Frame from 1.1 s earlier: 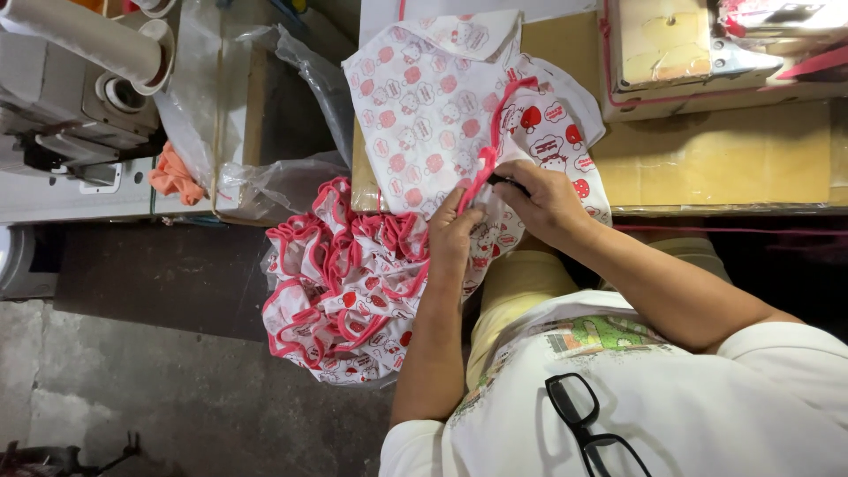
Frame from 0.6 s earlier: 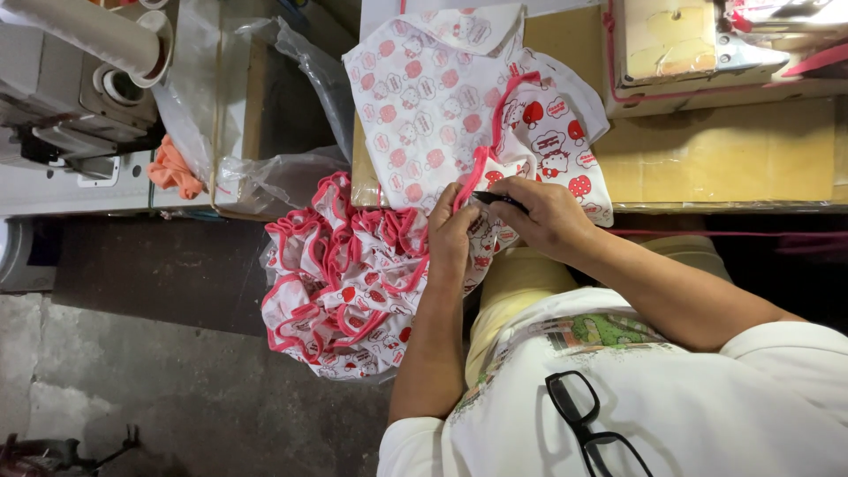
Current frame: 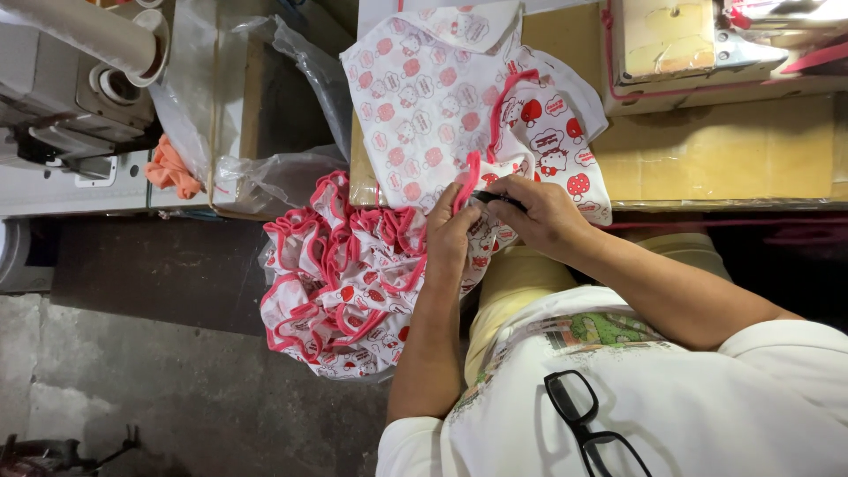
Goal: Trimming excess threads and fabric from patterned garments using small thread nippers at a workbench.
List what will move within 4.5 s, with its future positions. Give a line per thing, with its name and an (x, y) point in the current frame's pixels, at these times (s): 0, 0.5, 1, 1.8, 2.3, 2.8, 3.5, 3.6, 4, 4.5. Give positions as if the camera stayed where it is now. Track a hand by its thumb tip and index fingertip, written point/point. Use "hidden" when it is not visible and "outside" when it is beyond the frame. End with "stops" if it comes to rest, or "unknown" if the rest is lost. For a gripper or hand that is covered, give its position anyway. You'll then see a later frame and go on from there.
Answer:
white garment with red cartoon print: (482, 138) (482, 136) (483, 137) (483, 135) (482, 136) (482, 131) (460, 123) (463, 124) (467, 112) (457, 108)
small dark thread nippers: (497, 199) (507, 174) (498, 196) (500, 186) (493, 199) (483, 169) (510, 92) (510, 92) (510, 92) (503, 87)
pink binding strip: (494, 130) (493, 129) (494, 129) (494, 127) (493, 127) (498, 106) (516, 72) (516, 66) (517, 57) (503, 49)
left hand: (478, 208)/(476, 197) (482, 206)/(490, 194) (473, 197)/(474, 205) (492, 215)/(486, 204) (480, 208)/(475, 204) (472, 192)/(471, 181) (400, 48)/(397, 45) (411, 52)/(401, 57) (417, 47)/(409, 41) (415, 112)/(409, 108)
right hand: (492, 204)/(485, 192) (501, 178)/(498, 167) (497, 200)/(491, 189) (495, 191)/(494, 184) (494, 207)/(491, 195) (477, 175)/(476, 161) outside outside outside (521, 108)/(519, 102)

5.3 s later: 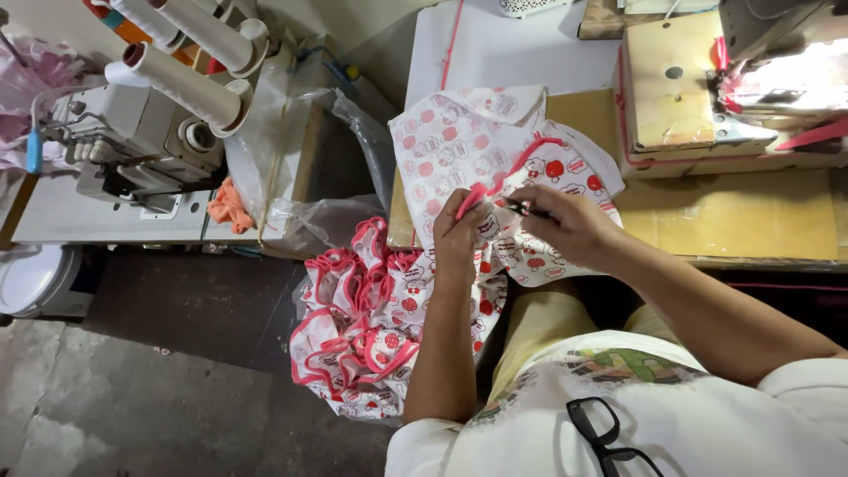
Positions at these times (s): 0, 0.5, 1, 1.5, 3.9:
white garment with red cartoon print: (498, 186) (506, 183) (506, 179) (503, 181) (490, 205)
pink binding strip: (519, 162) (525, 161) (527, 160) (520, 165) (670, 154)
left hand: (482, 209)/(479, 208) (502, 219)/(501, 216) (501, 234)/(503, 231) (495, 222)/(497, 219) (395, 212)/(392, 209)
right hand: (528, 217)/(510, 196) (517, 224)/(511, 203) (543, 190)/(527, 185) (515, 233)/(509, 212) (741, 171)/(737, 171)

